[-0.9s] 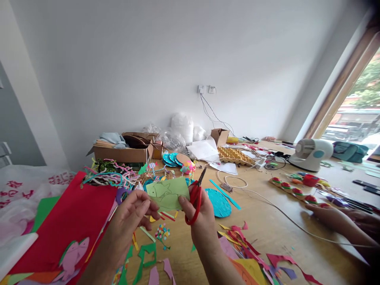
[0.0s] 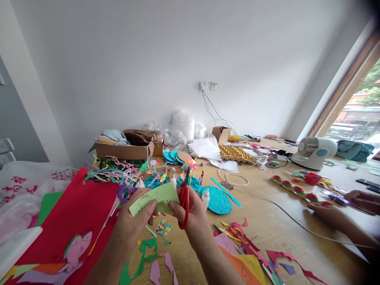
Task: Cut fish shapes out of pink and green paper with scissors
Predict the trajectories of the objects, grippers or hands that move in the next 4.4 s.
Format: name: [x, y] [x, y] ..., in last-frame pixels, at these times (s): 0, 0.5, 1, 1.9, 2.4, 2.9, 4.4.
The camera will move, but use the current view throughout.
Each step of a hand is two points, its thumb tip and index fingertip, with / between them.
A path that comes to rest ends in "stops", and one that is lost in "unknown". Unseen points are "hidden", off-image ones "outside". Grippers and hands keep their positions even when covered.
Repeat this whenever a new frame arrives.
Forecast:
red-handled scissors: [185, 199] [164, 235] [162, 231] [163, 227] [164, 226] [162, 227] [161, 227]
light green paper with fish drawing: [154, 199] [135, 192] [136, 193] [136, 193] [136, 193] [136, 194] [137, 197]
left hand: [159, 198]/[158, 199] [140, 191]/[139, 192] [140, 191]/[141, 196] [143, 192]/[142, 195] [142, 193]/[141, 195] [141, 193]/[144, 195] [143, 195]/[144, 201]
right hand: [166, 203]/[176, 201] [155, 227]/[168, 239] [151, 225]/[161, 238] [147, 223]/[157, 238] [148, 222]/[157, 236] [149, 224]/[157, 237] [145, 219]/[153, 237]

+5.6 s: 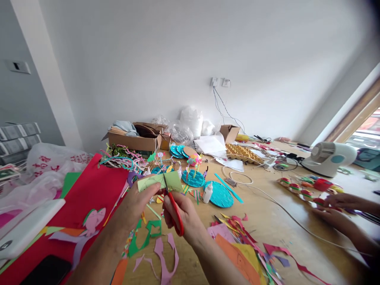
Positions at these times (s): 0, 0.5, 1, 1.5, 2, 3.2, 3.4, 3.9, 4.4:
red-handled scissors: [174, 206] [181, 225] [197, 226] [192, 234] [197, 226] [195, 202] [193, 198] [191, 194] [189, 199]
light green paper with fish drawing: [154, 183] [160, 198] [166, 231] [169, 229] [158, 225] [173, 206] [173, 205] [171, 193] [172, 194]
notched green paper piece with fish outline: hidden [180, 201] [182, 249] [185, 259] stops
left hand: [163, 184]/[163, 189] [170, 200]/[175, 198] [176, 238]/[177, 240] [177, 233]/[176, 234] [168, 226]/[166, 235] [172, 202]/[173, 207] [170, 195]/[171, 198] [172, 193]/[167, 195] [179, 197]/[177, 200]
right hand: [162, 193]/[166, 213] [170, 211]/[173, 231] [184, 219]/[193, 226] [190, 248]/[192, 240] [191, 230]/[195, 231] [185, 208]/[190, 203] [183, 206]/[189, 201] [173, 198]/[183, 193] [170, 203]/[182, 198]

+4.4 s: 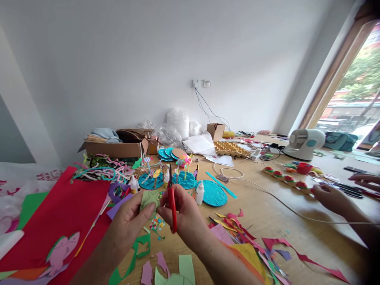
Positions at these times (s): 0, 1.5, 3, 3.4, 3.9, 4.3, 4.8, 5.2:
red-handled scissors: [172, 202] [172, 223] [171, 226] [170, 225] [172, 227] [174, 229] [178, 231] [180, 233]
light green paper with fish drawing: [151, 200] [129, 193] [134, 194] [134, 194] [136, 195] [136, 198] [138, 202] [141, 205]
left hand: [160, 202]/[159, 206] [143, 196]/[143, 195] [146, 198]/[146, 197] [147, 199]/[147, 197] [148, 202]/[148, 200] [149, 204]/[145, 209] [151, 208]/[137, 218] [151, 211]/[142, 220]
right hand: [148, 211]/[164, 203] [158, 222]/[173, 227] [152, 226]/[171, 231] [151, 228]/[172, 231] [154, 232]/[173, 234] [161, 233]/[179, 234] [170, 232]/[183, 235] [173, 234]/[184, 239]

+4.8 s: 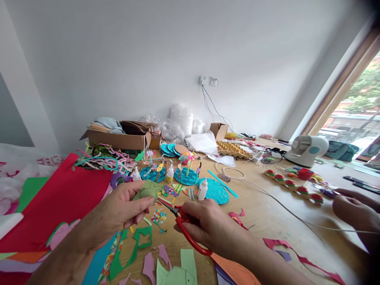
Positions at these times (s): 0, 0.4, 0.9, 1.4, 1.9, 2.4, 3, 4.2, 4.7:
light green paper with fish drawing: [147, 192] [150, 195] [151, 196] [151, 197] [152, 199] stops
left hand: [161, 199]/[145, 208] [160, 202]/[150, 210] [162, 203]/[152, 211] [161, 204]/[153, 212] [161, 208]/[156, 213] [163, 210]/[157, 216] [160, 210]/[157, 215] [161, 213]/[157, 218] [163, 206]/[160, 215]
right hand: [177, 225]/[191, 229] [180, 227]/[191, 233] [181, 229]/[193, 234] [181, 229]/[192, 235] [183, 229]/[192, 234] [183, 228]/[192, 231] [183, 229]/[192, 231] [184, 229]/[192, 230] [182, 227]/[190, 231]

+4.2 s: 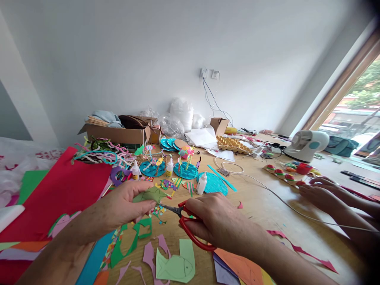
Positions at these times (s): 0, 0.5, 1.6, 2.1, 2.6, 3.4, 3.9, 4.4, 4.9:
red-handled scissors: [187, 221] [185, 221] [173, 213] [176, 208] [175, 211] [174, 210] [174, 211] [174, 212] [173, 215]
light green paper with fish drawing: [152, 195] [152, 192] [145, 182] [147, 183] [146, 183] [146, 183] [146, 182] [146, 182] [149, 183]
left hand: [159, 205]/[156, 209] [162, 198]/[159, 206] [160, 181]/[154, 183] [162, 181]/[156, 182] [161, 181]/[156, 183] [159, 181]/[157, 179] [161, 180]/[157, 182] [164, 180]/[159, 182] [166, 180]/[160, 181]
right hand: [183, 220]/[191, 222] [181, 218]/[189, 222] [161, 211]/[171, 219] [160, 205]/[169, 218] [156, 210]/[168, 221] [160, 211]/[169, 221] [156, 206]/[165, 220] [158, 204]/[162, 221] [163, 204]/[163, 223]

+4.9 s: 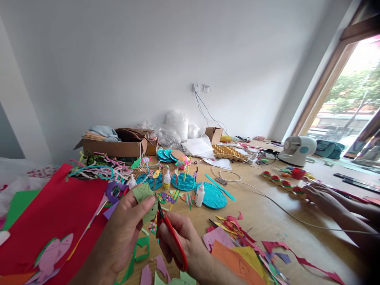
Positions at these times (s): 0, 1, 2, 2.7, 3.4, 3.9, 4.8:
light green paper with fish drawing: [145, 199] [146, 200] [146, 200] [146, 200] [143, 203] [143, 205] [141, 207]
left hand: [162, 194]/[157, 195] [160, 193]/[156, 193] [160, 194]/[154, 197] [160, 196]/[154, 201] [156, 199]/[151, 208] [157, 200]/[151, 208] [156, 203]/[152, 208]
right hand: [160, 220]/[161, 241] [158, 220]/[157, 241] [159, 220]/[159, 241] [161, 220]/[162, 241] [162, 227]/[165, 244] [154, 227]/[168, 244] [154, 232]/[169, 245]

